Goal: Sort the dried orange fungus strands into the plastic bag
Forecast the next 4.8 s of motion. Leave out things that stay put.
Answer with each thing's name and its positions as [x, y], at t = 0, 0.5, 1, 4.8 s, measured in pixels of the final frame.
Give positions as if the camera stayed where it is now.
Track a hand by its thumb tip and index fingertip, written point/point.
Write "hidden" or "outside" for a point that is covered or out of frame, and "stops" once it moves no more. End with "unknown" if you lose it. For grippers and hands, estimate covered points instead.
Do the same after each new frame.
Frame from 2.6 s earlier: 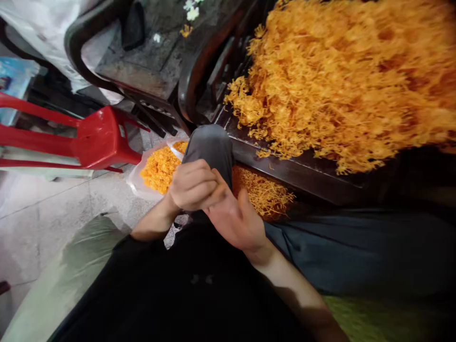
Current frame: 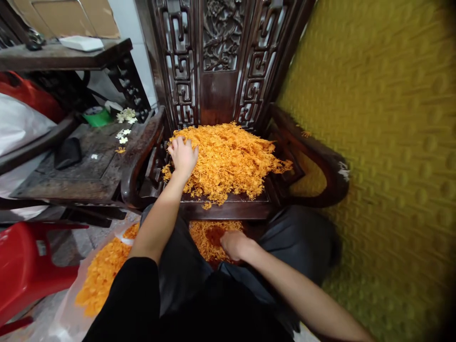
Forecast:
left hand: [197, 147]/[192, 141] [220, 178]/[214, 155] [218, 181]/[214, 156] [238, 216]/[238, 218]
right hand: [221, 250]/[218, 245] [230, 164]/[230, 166] [221, 176]/[221, 171] unknown

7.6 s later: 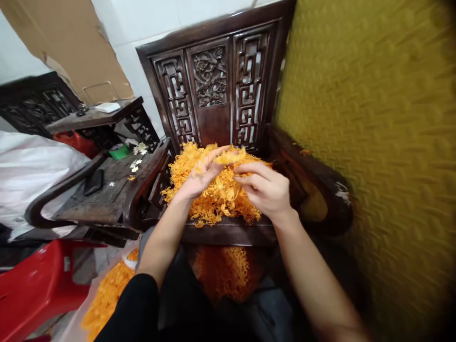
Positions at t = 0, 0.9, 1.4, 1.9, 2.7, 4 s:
bunch of orange branching strands: [227, 171] [230, 194] [230, 171] [216, 170] [232, 193] [221, 194]
left hand: [224, 161]/[229, 151] [239, 181]/[233, 180] [235, 177]/[231, 176] [221, 167]/[212, 176] [238, 175]/[238, 180] [236, 177]/[223, 187]
right hand: [240, 180]/[233, 187] [237, 172]/[238, 166] [234, 181]/[238, 179] [279, 157]/[289, 159] [237, 171]/[235, 169] [238, 165]/[238, 175]

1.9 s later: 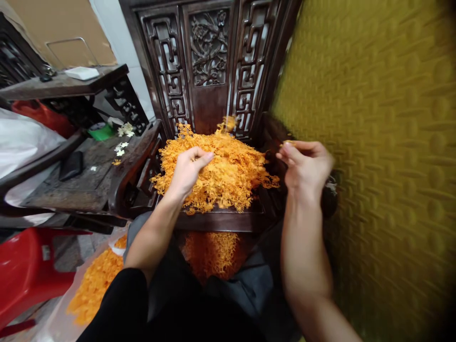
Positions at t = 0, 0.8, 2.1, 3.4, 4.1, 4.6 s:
bunch of orange branching strands: [214, 157] [228, 182] [218, 182] [200, 202] [212, 177] [203, 196]
left hand: [219, 154]/[209, 163] [237, 164]/[235, 168] [234, 165]/[220, 175] [223, 179]/[216, 188] [200, 144]/[210, 145] [208, 148]/[209, 139]
right hand: [279, 146]/[289, 149] [236, 160]/[233, 157] [237, 152]/[235, 164] [286, 135]/[273, 151] [211, 179]/[215, 160] [211, 179]/[210, 182]

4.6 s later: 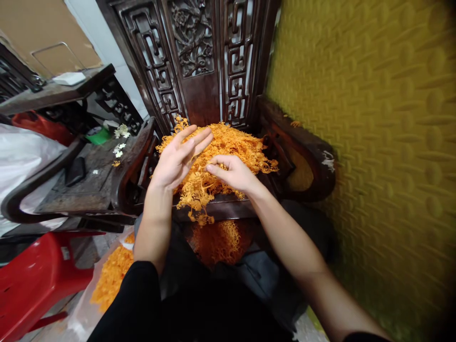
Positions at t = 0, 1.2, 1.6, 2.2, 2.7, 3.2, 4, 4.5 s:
bunch of orange branching strands: [198, 185] [194, 182] [207, 167] [195, 163] [172, 146] [199, 162] [209, 162] [201, 172]
left hand: [196, 137]/[197, 128] [202, 153]/[195, 154] [206, 145]/[198, 148] [210, 146]/[189, 147] [182, 137]/[174, 136] [203, 155]/[190, 152] [223, 160]/[211, 172] [200, 154]/[192, 166]
right hand: [204, 168]/[205, 172] [241, 148]/[236, 137] [239, 143]/[229, 136] [235, 158]/[227, 156] [252, 133]/[249, 129] [242, 141]/[229, 147] [217, 159]/[215, 147] [271, 124]/[265, 130]

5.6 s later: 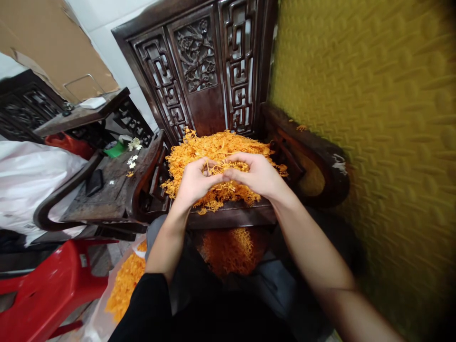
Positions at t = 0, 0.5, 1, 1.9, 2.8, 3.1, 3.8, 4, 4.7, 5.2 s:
bunch of orange branching strands: [219, 174] [220, 178] [199, 161] [216, 178] [190, 157] [203, 164] [205, 165] [210, 167] [205, 162] [184, 160]
left hand: [234, 178]/[216, 170] [228, 167]/[218, 171] [204, 154]/[195, 159] [226, 169]/[214, 166] [195, 150]/[187, 153] [207, 159]/[200, 159] [209, 158]/[197, 157] [214, 162]/[203, 161] [211, 155]/[198, 158] [197, 155]/[183, 159]
right hand: [220, 172]/[222, 164] [226, 167]/[226, 166] [259, 144]/[260, 144] [227, 178]/[217, 169] [231, 164]/[233, 167] [235, 153]/[227, 152] [221, 170]/[221, 149] [216, 173]/[218, 157] [234, 161]/[229, 153] [265, 141]/[265, 145]

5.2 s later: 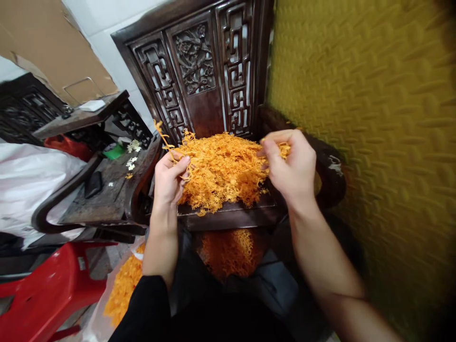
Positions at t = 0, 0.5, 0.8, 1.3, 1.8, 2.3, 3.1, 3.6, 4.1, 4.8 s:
bunch of orange branching strands: [182, 161] [215, 179] [210, 176] [167, 151] [213, 170] [174, 161] [196, 173] [221, 181] [214, 174] [210, 162]
left hand: [194, 156]/[181, 160] [211, 162]/[201, 165] [211, 160]/[199, 162] [190, 152]/[180, 157] [220, 165]/[207, 166] [177, 141]/[176, 155] [182, 168]/[182, 174] [194, 161]/[198, 155] [214, 158]/[207, 161] [208, 164]/[208, 157]
right hand: [261, 142]/[261, 146] [228, 164]/[217, 162] [219, 171]/[227, 174] [251, 147]/[256, 156] [213, 170]/[219, 164] [235, 160]/[245, 168] [236, 160]/[229, 157] [243, 157]/[233, 151] [234, 166]/[227, 162] [213, 171]/[211, 159]

